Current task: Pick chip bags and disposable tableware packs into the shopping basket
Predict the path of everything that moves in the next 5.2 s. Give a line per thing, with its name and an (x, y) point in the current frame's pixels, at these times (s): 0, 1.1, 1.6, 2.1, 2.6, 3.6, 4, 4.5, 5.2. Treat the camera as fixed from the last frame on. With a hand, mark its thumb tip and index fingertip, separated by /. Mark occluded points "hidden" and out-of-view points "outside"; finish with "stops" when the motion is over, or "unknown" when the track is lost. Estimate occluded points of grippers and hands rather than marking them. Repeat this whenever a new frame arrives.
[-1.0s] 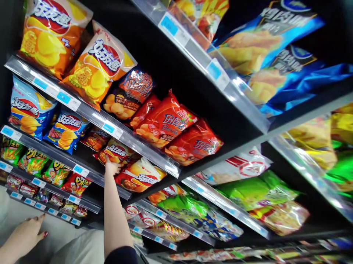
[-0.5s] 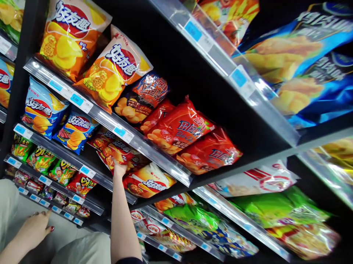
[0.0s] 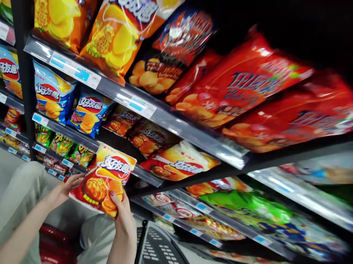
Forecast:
red and cream chip bag: (105, 180) (89, 183) (89, 183) (88, 183) (90, 182) (93, 183) (90, 184) (87, 185) (93, 183)
left hand: (71, 177)/(84, 175) (84, 184)/(85, 181) (83, 184)/(85, 181) (84, 185)/(84, 179) (83, 189)/(83, 175) (81, 196)/(82, 173) (84, 187)/(83, 177) (83, 184)/(85, 186) (90, 194)/(85, 176)
right hand: (109, 190)/(113, 182) (94, 204)/(105, 183) (91, 206)/(104, 183) (91, 206)/(104, 183) (90, 209)/(102, 185) (89, 213)/(97, 190) (88, 212)/(93, 193) (89, 208)/(93, 195) (96, 197)/(104, 183)

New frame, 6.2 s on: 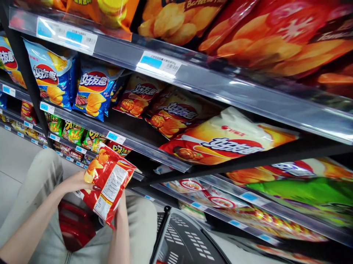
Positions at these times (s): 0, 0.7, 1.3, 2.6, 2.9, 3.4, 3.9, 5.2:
red and cream chip bag: (108, 183) (101, 173) (101, 174) (101, 174) (105, 174) (106, 174) (105, 174) (99, 180)
left hand: (98, 189)/(102, 177) (96, 183)/(99, 167) (97, 181)/(100, 166) (97, 182)/(99, 169) (95, 186)/(99, 171) (96, 188)/(100, 171) (96, 187)/(100, 172) (97, 178)/(98, 176)

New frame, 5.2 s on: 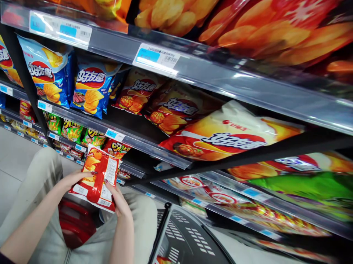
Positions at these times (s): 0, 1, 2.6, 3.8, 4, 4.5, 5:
red and cream chip bag: (98, 178) (98, 178) (89, 172) (103, 173) (103, 174) (103, 174) (99, 175)
left hand: (96, 176)/(98, 174) (96, 176)/(98, 174) (85, 163)/(90, 161) (94, 176)/(94, 163) (95, 176)/(95, 162) (96, 176)/(95, 163) (94, 169)/(97, 170)
right hand: (105, 181)/(102, 179) (105, 182)/(102, 179) (75, 188)/(97, 165) (111, 191)/(112, 175) (111, 191)/(113, 181) (112, 190)/(113, 183) (109, 177)/(106, 171)

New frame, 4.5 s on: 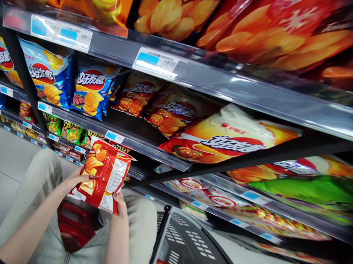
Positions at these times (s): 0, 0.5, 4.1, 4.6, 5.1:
red and cream chip bag: (103, 176) (98, 177) (117, 197) (107, 182) (104, 178)
left hand: (95, 178)/(95, 165) (94, 171)/(97, 172) (86, 181)/(102, 178) (96, 193)/(100, 174) (99, 189)/(101, 174)
right hand: (111, 192)/(113, 185) (108, 179)/(105, 173) unknown

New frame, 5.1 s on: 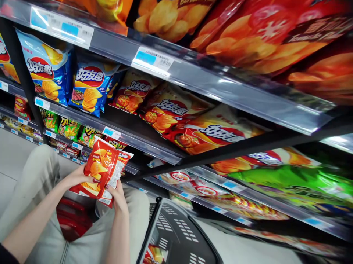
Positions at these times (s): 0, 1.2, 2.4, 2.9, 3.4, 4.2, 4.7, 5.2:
red and cream chip bag: (102, 172) (95, 179) (88, 163) (93, 172) (90, 166) (109, 167) (96, 169) (94, 170)
left hand: (98, 181)/(99, 168) (95, 170)/(97, 172) (79, 161)/(85, 161) (88, 161)/(102, 162) (77, 159)/(90, 161) (92, 166)/(93, 149) (88, 170)/(87, 156) (90, 167)/(90, 160)
right hand: (104, 185)/(110, 173) (106, 174)/(102, 172) (100, 180)/(105, 165) (109, 179)/(110, 167) (93, 184)/(114, 167) (103, 182)/(109, 168) (113, 175)/(96, 173) unknown

